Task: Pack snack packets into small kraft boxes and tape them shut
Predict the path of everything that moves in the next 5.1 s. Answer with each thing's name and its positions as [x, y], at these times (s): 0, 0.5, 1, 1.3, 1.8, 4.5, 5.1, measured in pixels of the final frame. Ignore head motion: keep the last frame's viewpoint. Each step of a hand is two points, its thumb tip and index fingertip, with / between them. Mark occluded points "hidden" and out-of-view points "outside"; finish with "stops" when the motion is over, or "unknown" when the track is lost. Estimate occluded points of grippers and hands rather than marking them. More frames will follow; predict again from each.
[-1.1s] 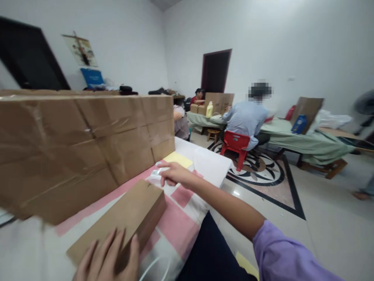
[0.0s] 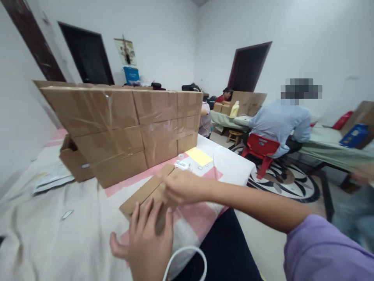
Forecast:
small kraft cardboard box: [149, 199] [158, 196] [159, 196] [163, 199] [157, 204] [167, 190] [167, 193]
small piece of clear tape: hidden hidden hidden [179, 197] [167, 179] hidden hidden
left hand: [164, 211]/[160, 201] [183, 227]/[182, 212] [177, 211]/[177, 205] [174, 197]/[170, 193] [166, 174]/[164, 171] [174, 174]/[168, 173] [178, 173]/[169, 174]
right hand: [170, 192]/[154, 174] [193, 226]/[172, 199] [190, 207]/[179, 184] [186, 172]/[182, 160] [178, 176]/[166, 161] unknown

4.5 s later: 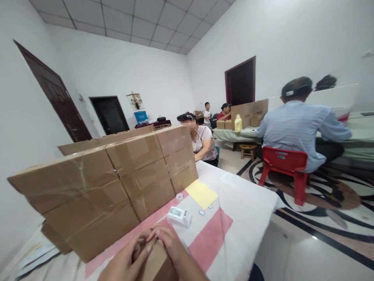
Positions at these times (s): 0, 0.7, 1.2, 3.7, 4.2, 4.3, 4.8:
small kraft cardboard box: [154, 261] [153, 269] [149, 280] [200, 172] stops
small kraft cardboard box: [56, 237] [56, 237] [56, 237] [56, 237] [59, 217] [54, 218] [41, 219]
white snack packets with brown squares: [32, 259] [32, 259] [32, 259] [32, 259] [32, 259] [31, 257] [26, 250]
left hand: [150, 244]/[148, 240] [152, 245]/[147, 242] [152, 246]/[151, 243] outside [12, 263]/[19, 260] unknown

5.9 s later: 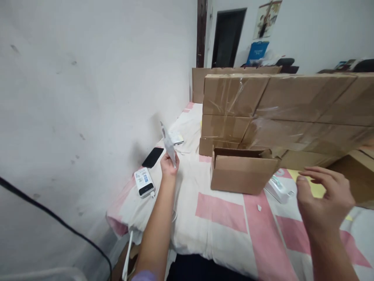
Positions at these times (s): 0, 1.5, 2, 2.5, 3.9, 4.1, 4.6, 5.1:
white snack packets with brown squares: [168, 144] [225, 187] [193, 169] [195, 167] outside outside outside outside
white snack packets with yellow print: [176, 138] [176, 138] [173, 136] [171, 134] [202, 220] [202, 219] [190, 201] [184, 205]
left hand: [166, 147]/[170, 145] outside unknown
right hand: [295, 175]/[295, 175] [230, 194]/[231, 185] [195, 174]/[195, 174] [196, 174]/[193, 173] outside outside outside outside

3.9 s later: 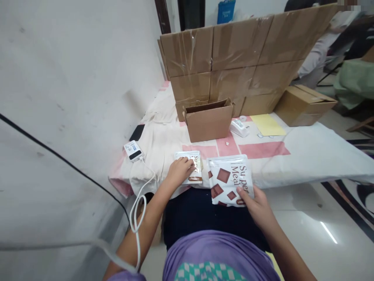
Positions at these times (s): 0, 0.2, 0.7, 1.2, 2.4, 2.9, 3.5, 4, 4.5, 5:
white snack packets with brown squares: [230, 181] [232, 181] [233, 181] [223, 184] [214, 184] [214, 188] [212, 183] [214, 172] [209, 173] [225, 177]
white snack packets with yellow print: [190, 167] [190, 166] [177, 155] [174, 161] [185, 164] [185, 164] [185, 164] [186, 165] [185, 165] [189, 167]
left hand: [194, 167]/[193, 166] [197, 180]/[196, 168] [164, 161]/[167, 156] [172, 170]/[152, 163] [186, 170]/[184, 169] unknown
right hand: [237, 186]/[235, 186] [239, 186]/[237, 184] [242, 187]/[238, 185] [231, 189]/[225, 185] [220, 185]/[216, 178] [223, 190]/[216, 179] [223, 185]/[214, 176] [221, 169]/[214, 162] [217, 170]/[211, 163] [234, 175]/[227, 165]

